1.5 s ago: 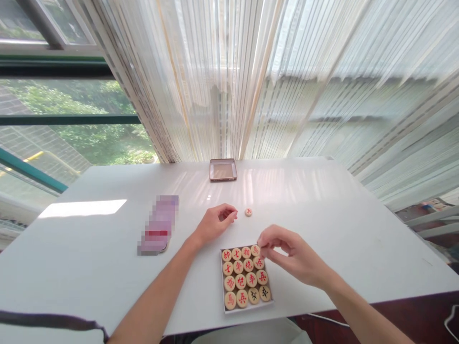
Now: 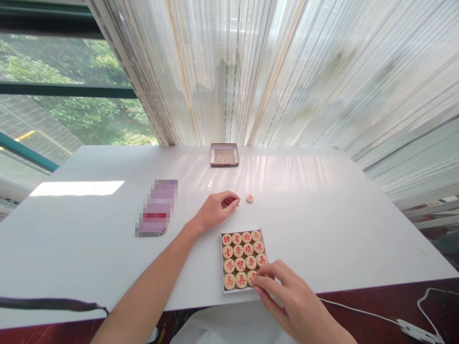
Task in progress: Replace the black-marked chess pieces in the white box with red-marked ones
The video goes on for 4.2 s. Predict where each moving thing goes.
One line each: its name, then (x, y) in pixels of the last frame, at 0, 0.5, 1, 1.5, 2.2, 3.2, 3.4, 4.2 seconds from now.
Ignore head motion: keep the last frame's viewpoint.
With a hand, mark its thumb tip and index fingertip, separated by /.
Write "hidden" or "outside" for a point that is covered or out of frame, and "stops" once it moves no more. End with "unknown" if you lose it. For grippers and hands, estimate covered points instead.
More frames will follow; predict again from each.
round wooden chess piece with red character: (250, 199) (250, 199) (247, 196) (243, 197) stops
left hand: (239, 202)/(240, 203) (239, 201)/(240, 202) (237, 201)/(240, 202) (237, 202)/(238, 196) stops
right hand: (262, 288)/(252, 286) (258, 211)/(252, 211) (247, 201)/(245, 194) (245, 202)/(242, 197) (241, 201)/(239, 197) (242, 200)/(240, 195) stops

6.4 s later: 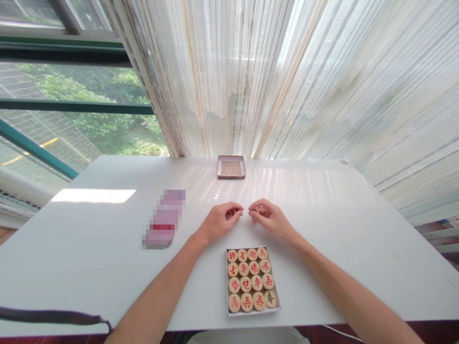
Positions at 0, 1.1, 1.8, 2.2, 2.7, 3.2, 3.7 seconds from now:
round wooden chess piece with red character: (252, 211) (279, 255) (281, 285) (282, 290) (281, 293) (271, 298) (272, 299)
right hand: (251, 212)/(250, 211) (284, 258)/(277, 253) (283, 290)/(279, 288) (290, 289)/(282, 287) (282, 294)/(281, 290) (272, 293)/(273, 301) (278, 289)/(271, 285)

